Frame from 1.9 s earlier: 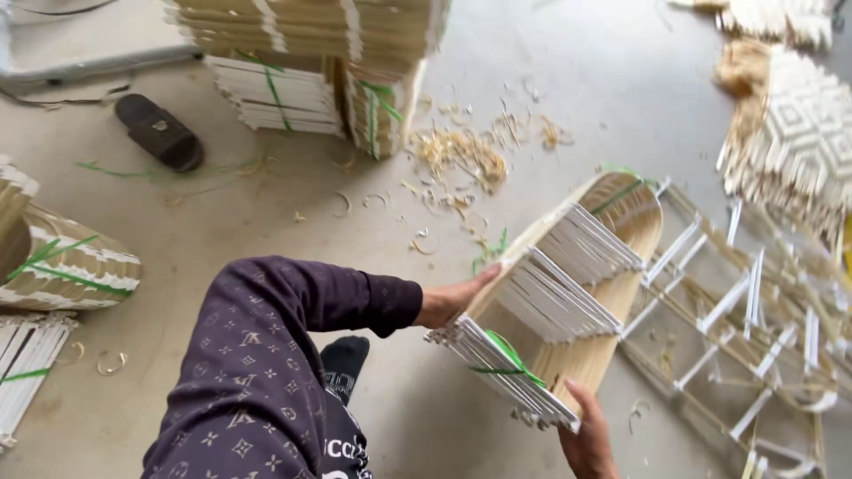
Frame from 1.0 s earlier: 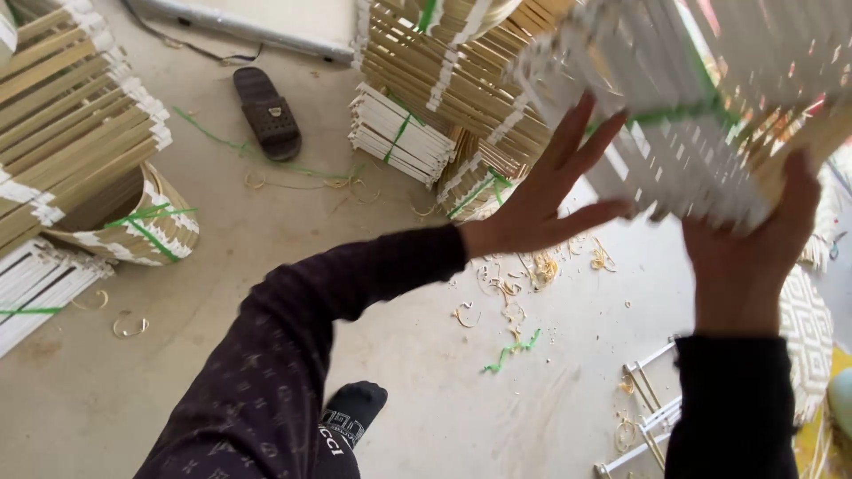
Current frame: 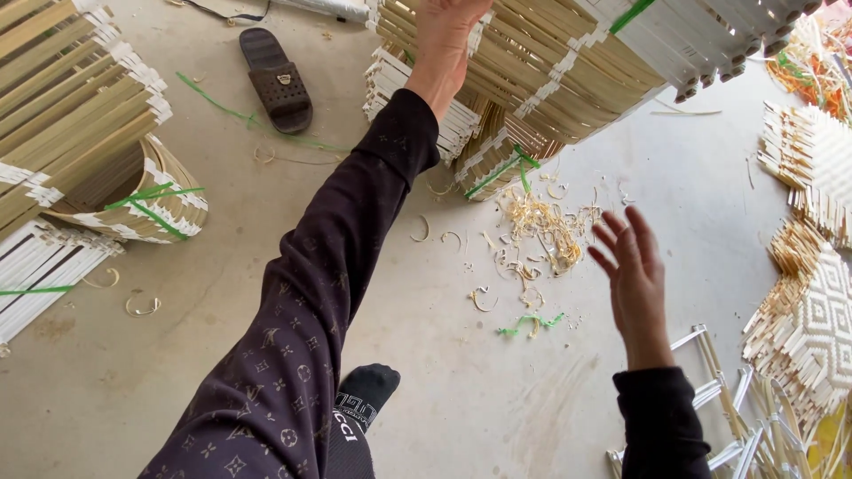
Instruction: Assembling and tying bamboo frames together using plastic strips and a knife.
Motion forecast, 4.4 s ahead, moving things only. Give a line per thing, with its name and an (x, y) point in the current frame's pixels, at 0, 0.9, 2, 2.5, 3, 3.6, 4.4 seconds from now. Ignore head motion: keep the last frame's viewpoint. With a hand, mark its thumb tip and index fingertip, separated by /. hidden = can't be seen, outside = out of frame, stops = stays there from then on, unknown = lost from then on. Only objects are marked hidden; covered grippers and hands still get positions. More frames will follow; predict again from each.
left hand: outside (490, 48)/(479, 29) outside outside outside outside outside
right hand: (629, 232)/(631, 206) (618, 385)/(619, 359) outside outside outside outside outside

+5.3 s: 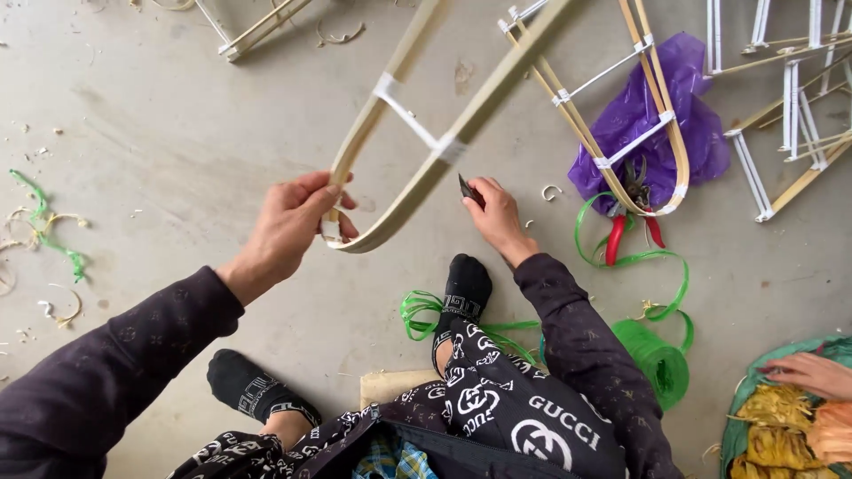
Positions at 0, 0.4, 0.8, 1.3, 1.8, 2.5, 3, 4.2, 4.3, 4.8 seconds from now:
U-shaped bamboo frame with white crossbars: (433, 106) (514, 119) (550, 120) (547, 151) (541, 146) (557, 224) (539, 206) (523, 176) (512, 159) (526, 193)
knife with wooden handle: (477, 200) (522, 278) (511, 285) (486, 308) (474, 314) (446, 304) (478, 322) (483, 319) (481, 315) (429, 300)
left hand: (333, 186)/(351, 178) (386, 221)/(408, 221) (383, 225)/(401, 228) (385, 225)/(404, 229) (380, 244)/(399, 236) (369, 277)/(390, 259) (362, 284)/(383, 274) (351, 299)/(371, 292) (355, 298)/(377, 290) (354, 260)/(374, 266)
right hand: (466, 198)/(472, 180) (492, 194)/(475, 170) (456, 210)/(445, 190) (416, 233)/(413, 209) (412, 253)/(399, 224) (402, 274)/(393, 239) (418, 264)/(404, 235) (430, 261)/(421, 224) (429, 261)/(421, 228) (392, 278)/(387, 237)

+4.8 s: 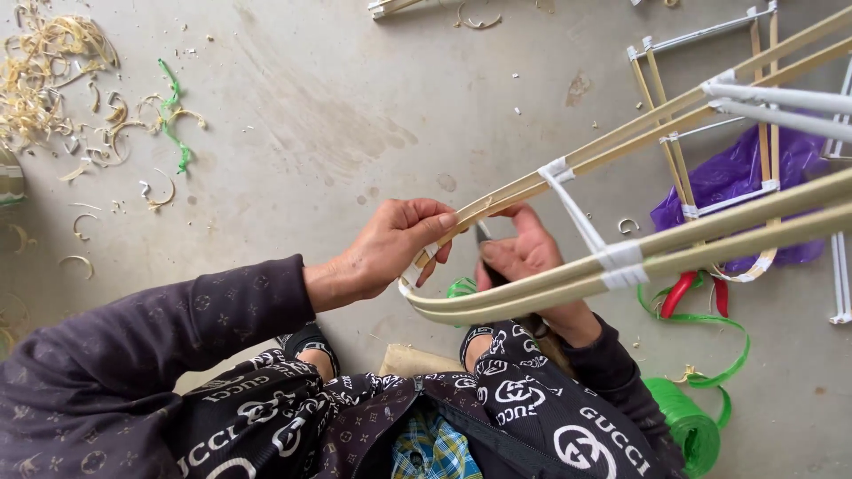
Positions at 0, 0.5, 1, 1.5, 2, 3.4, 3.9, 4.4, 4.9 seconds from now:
U-shaped bamboo frame with white crossbars: (639, 200) (646, 219) (631, 176) (640, 220) (633, 186) (651, 191) (636, 222) (638, 256) (613, 220)
knife with wooden handle: (503, 279) (500, 296) (529, 316) (534, 310) (512, 329) (519, 330) (497, 317) (507, 322) (483, 299)
left hand: (450, 219)/(462, 232) (450, 225)/(465, 240) (438, 239)/(450, 256) (433, 257)/(443, 267) (443, 248)/(460, 254) (446, 262)/(460, 267) (444, 264)/(458, 275) (432, 276)/(444, 294) (443, 265)/(460, 271)
right hand: (485, 243)/(484, 208) (474, 250)/(472, 221) (498, 245)/(490, 201) (507, 245)/(503, 234) (469, 262)/(464, 229) (475, 265)/(464, 254) (467, 270)/(465, 273) (478, 275)/(466, 275) (471, 276)/(464, 238)

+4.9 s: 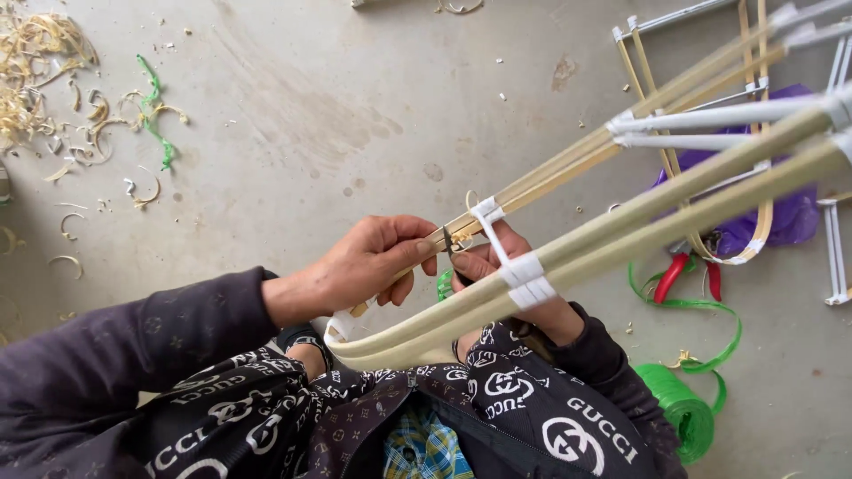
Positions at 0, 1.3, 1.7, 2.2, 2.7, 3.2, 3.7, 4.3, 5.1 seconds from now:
U-shaped bamboo frame with white crossbars: (599, 200) (575, 177) (519, 112) (391, 100) (615, 169) (627, 163) (605, 167) (544, 126) (499, 96)
knife with wooden handle: (471, 285) (494, 300) (465, 253) (519, 243) (561, 240) (571, 241) (597, 234) (641, 270) (490, 282)
left hand: (428, 250)/(447, 256) (397, 251)/(417, 257) (394, 242)/(408, 249) (355, 201)/(369, 205) (362, 258)/(361, 218) (367, 275)/(367, 231) (384, 258)/(383, 209) (361, 164)/(369, 120) (450, 145)/(477, 130)
right hand: (458, 261)/(451, 223) (461, 268)/(451, 232) (442, 254)/(446, 210) (512, 173)/(526, 126) (594, 158)/(556, 143) (620, 154)/(576, 138) (672, 145)/(625, 131) (780, 179)/(732, 146) (459, 210)/(419, 213)

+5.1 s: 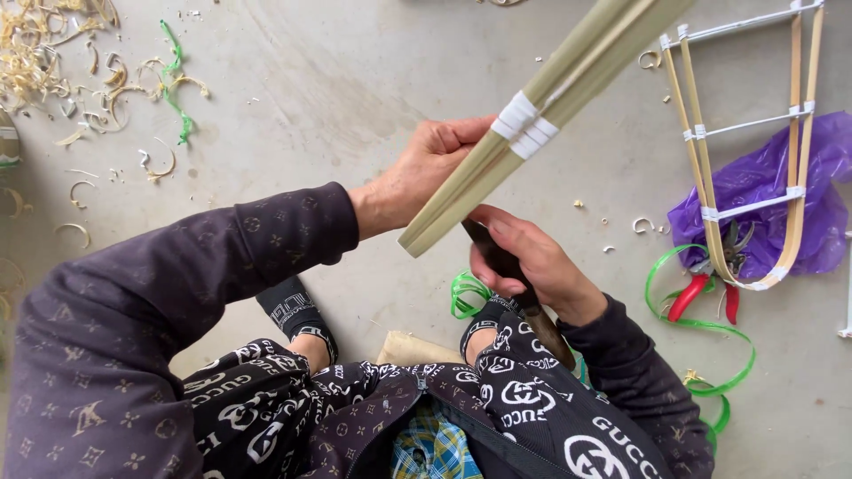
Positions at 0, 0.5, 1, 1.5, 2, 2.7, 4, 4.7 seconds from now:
U-shaped bamboo frame with white crossbars: (552, 100) (655, 113) (645, 82) (735, 159) (555, 62) (667, 135) (693, 181) (678, 185)
knife with wooden handle: (522, 293) (541, 289) (539, 277) (551, 293) (546, 306) (517, 318) (520, 318) (513, 318)
left hand: (494, 148)/(523, 133) (476, 190)/(476, 209) (464, 186)/(473, 191) (491, 189)/(492, 194) (487, 207)/(498, 204) (459, 214)/(465, 221) (448, 225)/(460, 228) (448, 225)/(459, 230)
right hand: (496, 215)/(452, 215) (515, 200)/(492, 220) (515, 218)/(497, 220) (528, 202)/(537, 232) (524, 218)/(495, 207) (473, 244)/(470, 260) (477, 251)/(470, 252) (472, 253)/(463, 255)

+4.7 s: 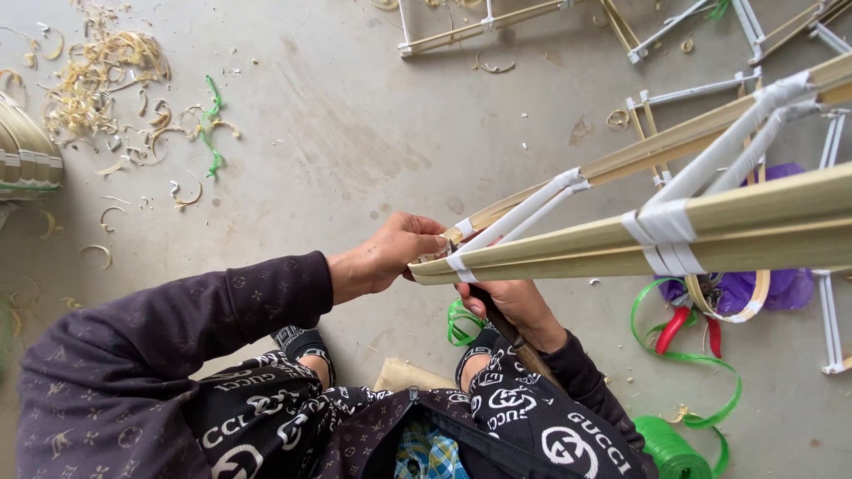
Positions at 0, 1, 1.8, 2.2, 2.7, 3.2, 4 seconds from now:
U-shaped bamboo frame with white crossbars: (639, 206) (637, 168) (559, 65) (535, 43) (610, 65) (632, 140) (614, 138)
knife with wooden handle: (503, 323) (503, 323) (458, 276) (505, 251) (528, 317) (501, 307) (517, 302)
left hand: (446, 241)/(456, 247) (436, 244)/(445, 254) (424, 241)/(420, 262) (413, 245)/(411, 258) (431, 253)/(437, 257) (449, 248)/(462, 251) (441, 250)/(457, 253)
right hand: (467, 264)/(458, 267) (458, 260)/(454, 268) (447, 284)/(438, 240) (489, 248)/(507, 203) (499, 245)/(491, 211) (473, 247)/(467, 232) (495, 238)/(486, 248)

